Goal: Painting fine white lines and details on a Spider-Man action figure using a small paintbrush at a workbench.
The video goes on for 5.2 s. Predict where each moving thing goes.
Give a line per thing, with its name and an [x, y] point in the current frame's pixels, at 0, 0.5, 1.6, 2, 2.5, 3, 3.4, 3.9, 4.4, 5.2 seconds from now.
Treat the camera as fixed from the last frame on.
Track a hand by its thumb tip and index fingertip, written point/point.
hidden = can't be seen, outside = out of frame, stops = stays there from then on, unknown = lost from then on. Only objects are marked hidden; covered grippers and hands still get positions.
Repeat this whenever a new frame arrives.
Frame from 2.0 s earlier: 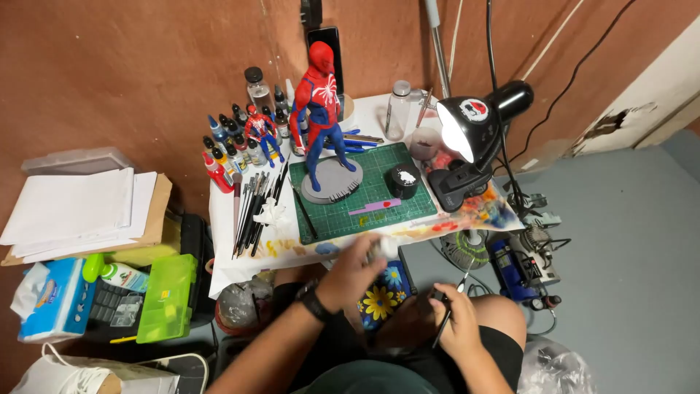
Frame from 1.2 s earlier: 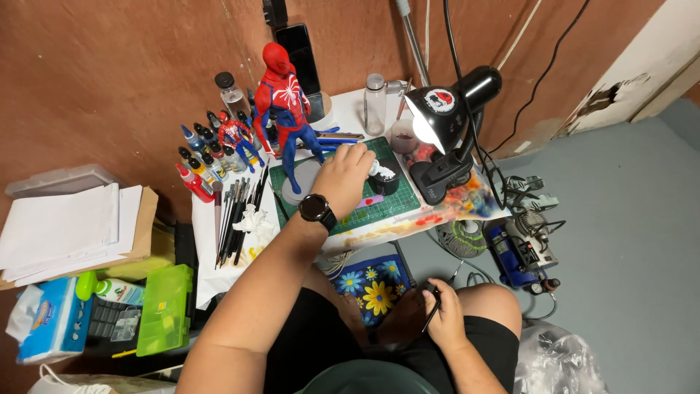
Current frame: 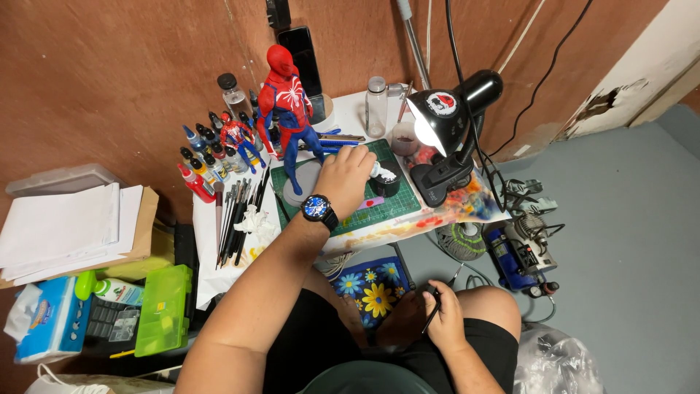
large Spider-Man figure: [289, 115] [289, 115] [289, 115] [289, 115] [289, 115] [289, 115] [289, 115] [289, 115] [290, 119] [265, 164]
thin black paintbrush: [436, 306] [437, 309] [405, 317] [397, 319] [390, 323] [419, 325] [423, 323] [426, 317] [429, 318] [466, 300]
small white paint bottle: [372, 169] [370, 170] [359, 322] [344, 319] [343, 330] [187, 224] [192, 210] stops
black paint bottle cap: [429, 288] [428, 292] [380, 310] [369, 310] [368, 319] [181, 211] [186, 197] stops
left hand: [354, 175]/[371, 164] [362, 179]/[370, 164] [364, 314]/[371, 322] [343, 325]/[354, 310] [346, 341]/[351, 317] [199, 226]/[180, 210] [204, 211]/[186, 200] [280, 169]/[268, 148] [293, 151]/[291, 138] [268, 205]/[281, 177]
right hand: [427, 295]/[430, 282] [425, 298]/[428, 285] [379, 318]/[386, 306] [370, 316]/[370, 302] [368, 323]/[369, 315] [402, 315]/[404, 300] [408, 311]/[410, 298] [412, 304]/[413, 296] [415, 306]/[415, 296] [453, 276]/[452, 263]

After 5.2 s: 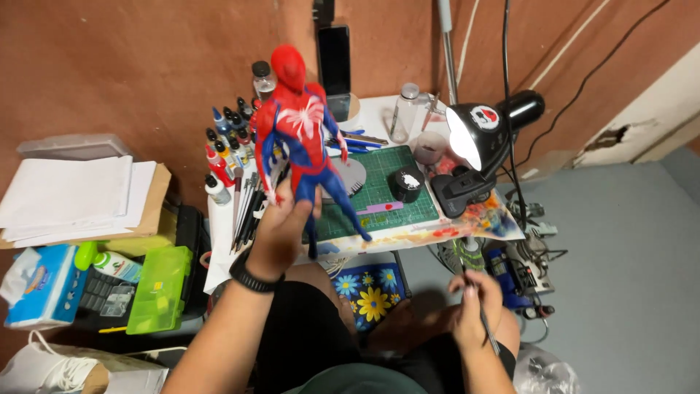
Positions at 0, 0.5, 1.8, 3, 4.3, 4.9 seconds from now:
large Spider-Man figure: [307, 155] [327, 225] [345, 239] [364, 249] [362, 255] [368, 254]
thin black paintbrush: [482, 314] [459, 199] [484, 212] [440, 298] [401, 329] [396, 337]
left hand: [307, 197]/[318, 171] [321, 270]/[333, 271] [334, 272]/[347, 275] [367, 289]/[364, 287] [387, 298]/[390, 276] [392, 298]/[397, 279]
right hand: [471, 289]/[470, 276] [440, 192]/[440, 188] [467, 204]/[468, 202] [414, 286]/[417, 276] [379, 301]/[385, 294] [374, 308]/[382, 302]

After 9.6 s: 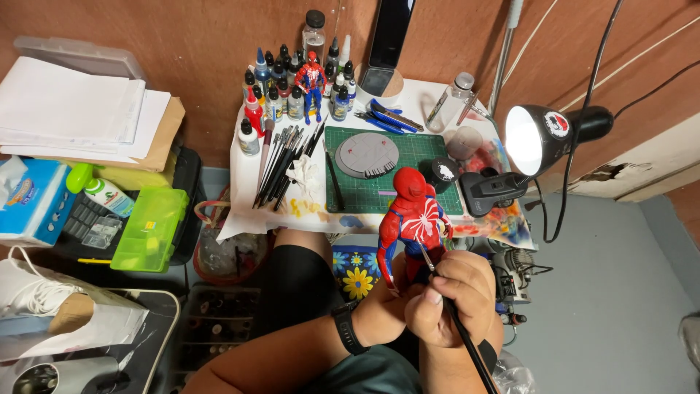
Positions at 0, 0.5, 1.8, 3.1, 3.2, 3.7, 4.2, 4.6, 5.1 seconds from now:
large Spider-Man figure: [416, 238] [415, 238] [435, 256] stops
thin black paintbrush: [460, 324] [464, 324] [620, 282] [570, 277] stops
left hand: [434, 293]/[436, 262] [430, 287]/[432, 270] [407, 283]/[422, 243] [407, 287]/[420, 247] [407, 287]/[420, 246] [407, 287]/[419, 247] [409, 285]/[423, 245] [409, 285]/[422, 246] [410, 285]/[417, 245]
right hand: [437, 290]/[439, 285] [442, 296]/[443, 290] [584, 276]/[575, 270] [527, 263]/[519, 260] [523, 263]/[518, 260] stops

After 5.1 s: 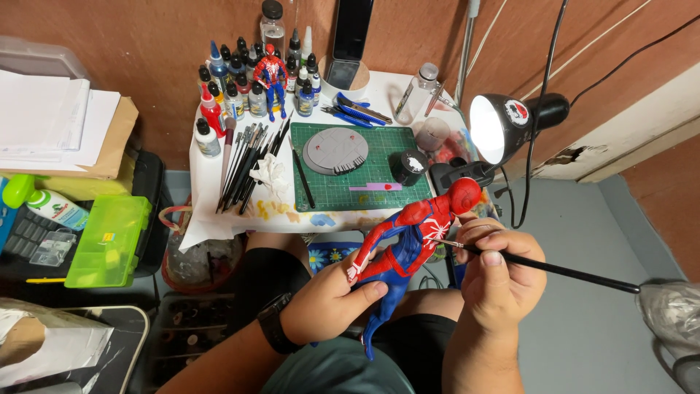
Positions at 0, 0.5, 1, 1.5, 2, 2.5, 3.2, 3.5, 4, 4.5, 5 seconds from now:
thin black paintbrush: [536, 265] [536, 264] [534, 264] [533, 265] [534, 265] [536, 264] [538, 263] [538, 263] [545, 254] [551, 271] [545, 276]
left hand: [383, 285]/[389, 243] [382, 285]/[391, 247] [382, 285]/[391, 247] [382, 284]/[391, 248] [381, 285]/[391, 248] [383, 285]/[391, 247] [383, 285]/[393, 249] [383, 286]/[392, 246] [385, 284]/[405, 253] [383, 288]/[401, 265] [388, 285]/[403, 257]
right hand: [489, 252]/[485, 249] [490, 253]/[484, 248] [488, 253]/[484, 249] [486, 253]/[482, 248] [488, 252]/[485, 248] [490, 252]/[486, 248] [493, 250]/[489, 246] [496, 250]/[491, 246] [508, 245]/[502, 241] [509, 261]/[507, 251] [498, 264]/[495, 259]

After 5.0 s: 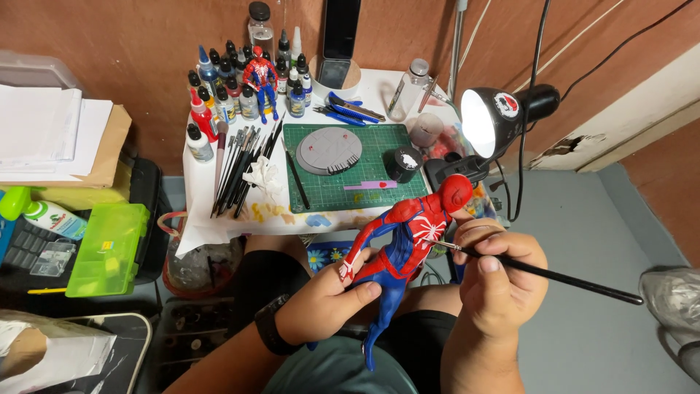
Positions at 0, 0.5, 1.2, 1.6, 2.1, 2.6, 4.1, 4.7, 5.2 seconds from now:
thin black paintbrush: [534, 269] [522, 275] [525, 272] [522, 273] [526, 271] [524, 272] [525, 271] [526, 262] [522, 238]
left hand: [380, 284]/[395, 255] [382, 284]/[397, 255] [378, 284]/[388, 249] [380, 284]/[399, 250] [378, 285]/[389, 250] [379, 286]/[393, 241] [381, 286]/[399, 254] [379, 284]/[395, 254] [376, 275]/[386, 268]
right hand: [486, 259]/[484, 254] [476, 262]/[474, 256] [480, 260]/[477, 253] [475, 261]/[473, 255] [482, 259]/[479, 251] [478, 259]/[477, 253] [481, 258]/[479, 252] [484, 252]/[484, 244] [486, 235]/[488, 226]

